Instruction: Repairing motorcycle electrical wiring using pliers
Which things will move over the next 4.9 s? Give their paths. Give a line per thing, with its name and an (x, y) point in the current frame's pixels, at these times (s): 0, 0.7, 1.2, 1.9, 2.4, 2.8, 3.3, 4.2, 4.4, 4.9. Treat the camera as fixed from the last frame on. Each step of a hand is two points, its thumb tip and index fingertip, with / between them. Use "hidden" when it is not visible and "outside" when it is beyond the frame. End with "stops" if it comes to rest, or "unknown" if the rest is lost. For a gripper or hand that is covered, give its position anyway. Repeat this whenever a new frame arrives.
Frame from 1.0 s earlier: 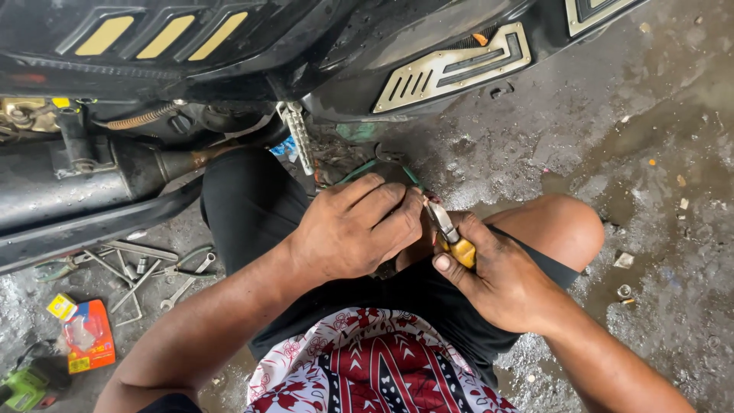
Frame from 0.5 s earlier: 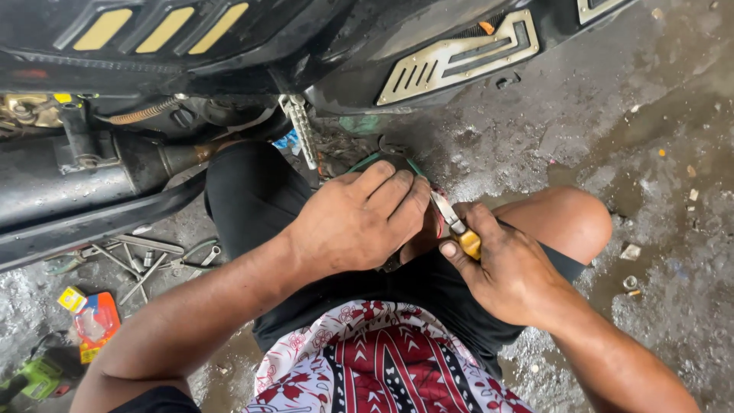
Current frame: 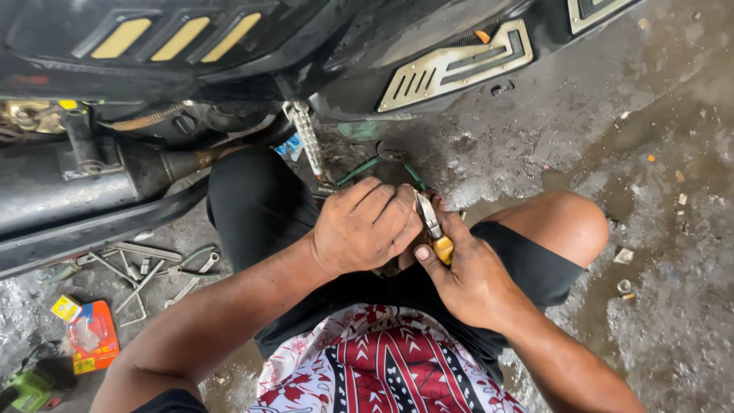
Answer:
yellow-handled cutting pliers: (438, 236) (471, 287) (485, 247) (492, 204) (477, 211) (480, 219) (496, 216) (483, 255) (475, 251) (464, 246)
thin wire with small copper end: (415, 196) (421, 273) (421, 247) (437, 196) (438, 195) (439, 203) (426, 205) (444, 233) (440, 227) (432, 218)
left hand: (420, 215)/(416, 193) (410, 269)/(422, 272) (414, 244)/(423, 251) (427, 200)/(439, 209) (431, 194)/(437, 211) (436, 205)/(439, 205) (423, 202)/(429, 217) (434, 232)/(436, 240) (430, 228)/(417, 235) (422, 215)/(407, 228)
right hand: (421, 246)/(430, 220) (472, 274)/(472, 256) (504, 233)/(480, 224) (525, 193)/(500, 182) (498, 216)/(495, 199) (506, 227)/(480, 203) (500, 231)/(497, 189) (476, 290)/(457, 248) (470, 280)/(462, 231) (453, 263)/(452, 235)

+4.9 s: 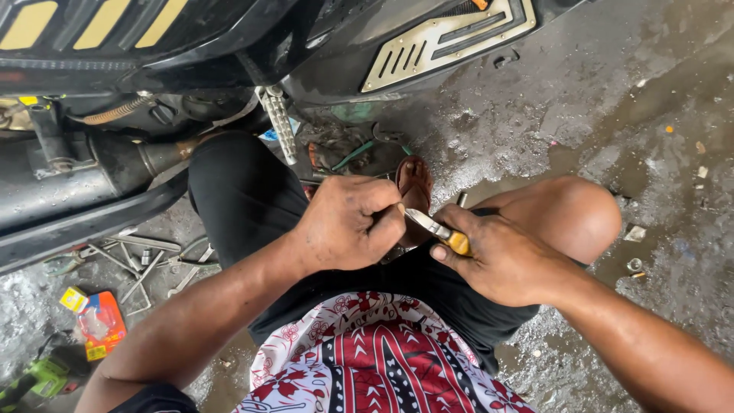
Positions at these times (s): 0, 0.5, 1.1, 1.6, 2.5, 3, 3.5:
yellow-handled cutting pliers: (446, 235) (444, 250) (426, 259) (405, 197) (416, 192) (416, 209) (449, 239)
thin wire with small copper end: (404, 210) (357, 244) (348, 248) (360, 209) (379, 201) (379, 220) (383, 225)
left hand: (393, 207)/(376, 222) (345, 237)/(364, 241) (340, 242)/(348, 260) (354, 207)/(352, 217) (372, 193)/(364, 203) (374, 211)/(366, 220) (368, 232)/(376, 227)
right hand: (433, 254)/(435, 224) (423, 258)/(428, 245) (410, 249)/(428, 215) (414, 199)/(379, 172) (436, 185)/(405, 172) (429, 201)/(400, 186) (394, 226)/(411, 215)

